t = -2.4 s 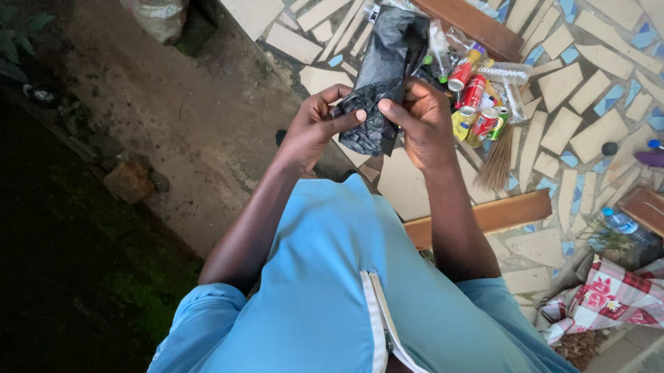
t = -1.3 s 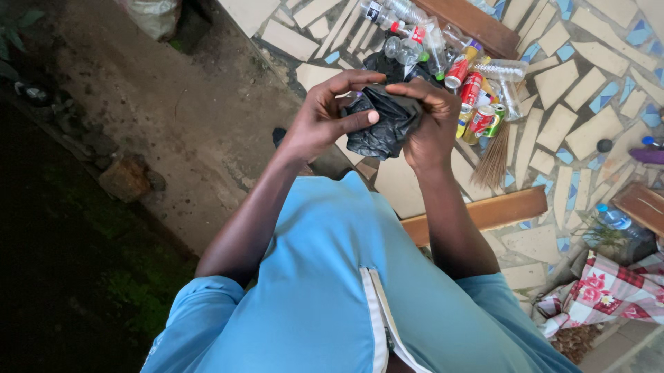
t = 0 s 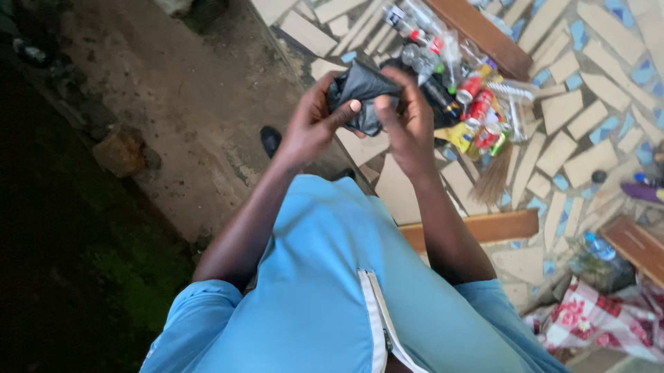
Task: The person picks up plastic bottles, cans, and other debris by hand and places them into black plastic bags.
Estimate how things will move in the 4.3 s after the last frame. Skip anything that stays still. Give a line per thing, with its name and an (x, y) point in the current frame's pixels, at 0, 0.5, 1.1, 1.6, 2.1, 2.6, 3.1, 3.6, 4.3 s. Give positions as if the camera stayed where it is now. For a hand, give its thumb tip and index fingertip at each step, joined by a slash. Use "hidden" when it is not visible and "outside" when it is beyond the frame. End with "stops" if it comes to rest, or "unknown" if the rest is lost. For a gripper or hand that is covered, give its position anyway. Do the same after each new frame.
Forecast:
small black plastic bag: (362, 97) (262, 46) outside outside outside outside outside outside outside
left hand: (360, 101)/(359, 76) (245, 28)/(249, 42) outside outside outside outside outside outside outside
right hand: (380, 99)/(382, 74) (264, 52)/(272, 43) outside outside outside outside outside outside outside

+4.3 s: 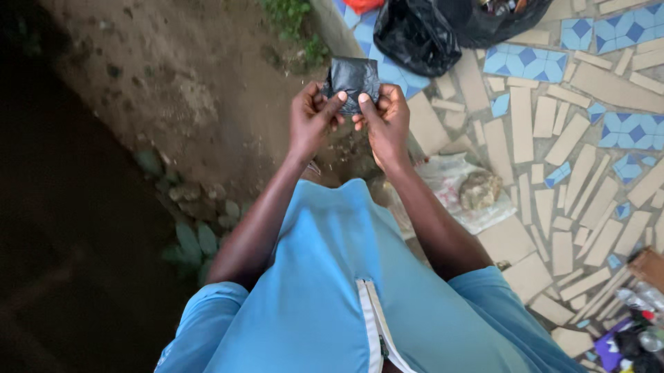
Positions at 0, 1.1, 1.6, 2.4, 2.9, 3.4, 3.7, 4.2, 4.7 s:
small black plastic bag: (353, 83) (413, 25) (402, 17) hidden hidden hidden hidden hidden hidden
open black bag with rolled rim: (415, 39) (415, 39) (415, 39) (418, 27) (411, 39) (420, 14) (417, 0) outside (418, 11)
left hand: (345, 94)/(340, 93) (380, 27)/(378, 28) (387, 36)/(384, 22) (385, 37)/(380, 29) (388, 34)/(384, 25) outside outside outside outside
right hand: (363, 96)/(369, 91) (414, 37)/(422, 37) (404, 23)/(410, 20) (423, 20)/(424, 14) (448, 35)/(446, 33) outside/(462, 6) (467, 4)/outside outside (474, 41)/(480, 28)

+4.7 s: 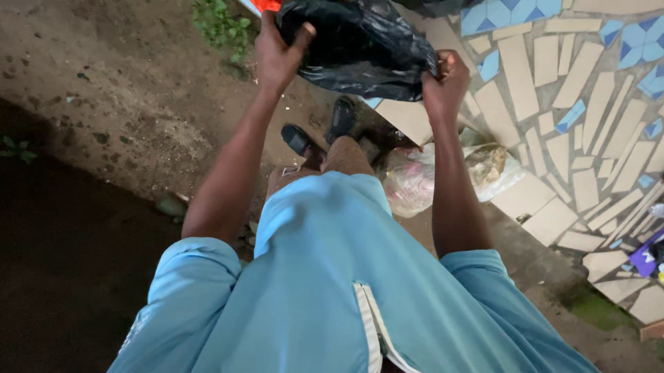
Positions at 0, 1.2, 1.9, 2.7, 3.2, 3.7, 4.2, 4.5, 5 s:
open black bag with rolled rim: (359, 50) (386, 22) (389, 17) (359, 50) (368, 28) (361, 40) (377, 27) stops
left hand: (296, 23)/(279, 18) (331, 42)/outside (350, 20)/outside (318, 48)/(309, 45) (323, 22)/(318, 15) (329, 75)/(338, 35) (338, 42)/(350, 36) (343, 28)/(344, 16) (341, 36)/outside
right hand: (429, 74)/(431, 61) (426, 50)/(442, 13) (417, 45)/(428, 22) (404, 39)/(412, 17) (379, 33)/(376, 24) (374, 25)/outside (376, 85)/(376, 62) (375, 83)/(378, 77) (370, 96)/(365, 66)

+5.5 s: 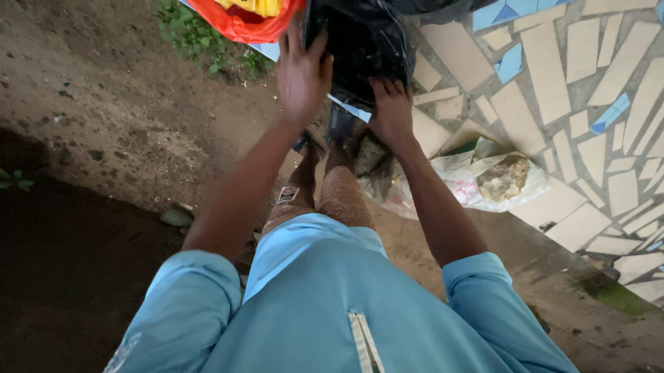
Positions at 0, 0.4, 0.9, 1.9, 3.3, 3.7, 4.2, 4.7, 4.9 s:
open black bag with rolled rim: (361, 52) (356, 48) (351, 33) stops
left hand: (325, 61)/(323, 28) (325, 79)/(312, 45) (312, 73)/(303, 50) (270, 88)/(267, 76) outside outside outside outside outside
right hand: (364, 107)/(372, 80) (376, 97)/(377, 76) (375, 97)/(375, 83) (334, 72)/(329, 66) outside outside outside outside outside

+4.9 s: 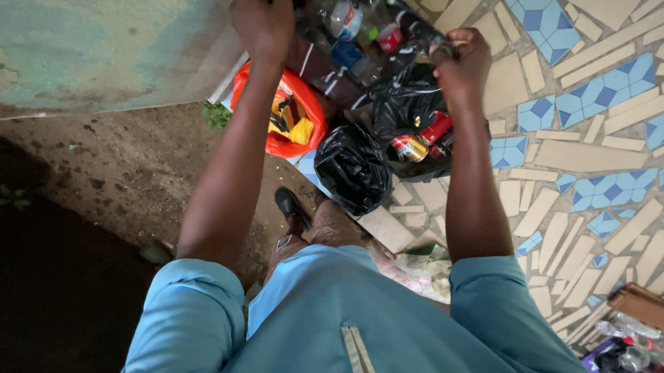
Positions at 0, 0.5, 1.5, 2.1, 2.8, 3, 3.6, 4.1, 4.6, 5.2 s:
dark striped bag of plastic bottles: (355, 52) (337, 69) (337, 69) (337, 69) (337, 69) (337, 69) (337, 69) (337, 69) hidden hidden
left hand: outside (313, 41)/(312, 26) (365, 155)/(371, 141) (367, 193)/(370, 182) (291, 272)/(298, 265) (309, 296)/(315, 290) outside outside outside outside
right hand: (435, 48)/(447, 38) (423, 72)/(423, 57) (378, 146)/(379, 139) (391, 193)/(392, 188) (306, 290)/(306, 286) (309, 320)/(311, 319) outside outside outside outside

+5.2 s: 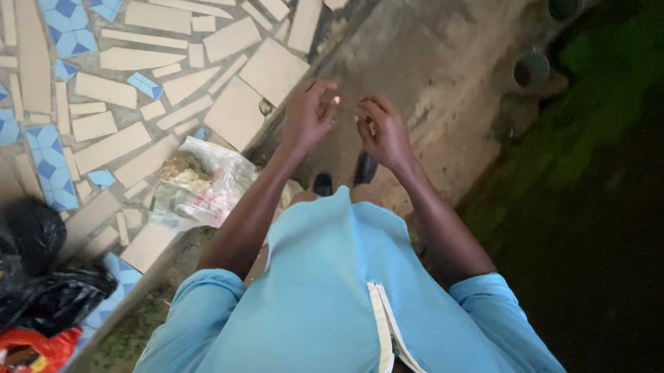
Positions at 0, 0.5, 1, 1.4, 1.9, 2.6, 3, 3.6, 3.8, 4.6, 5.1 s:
left hand: (335, 100)/(332, 87) (352, 1)/outside outside outside outside unknown
right hand: (360, 120)/(359, 105) outside outside outside outside outside outside outside outside outside outside

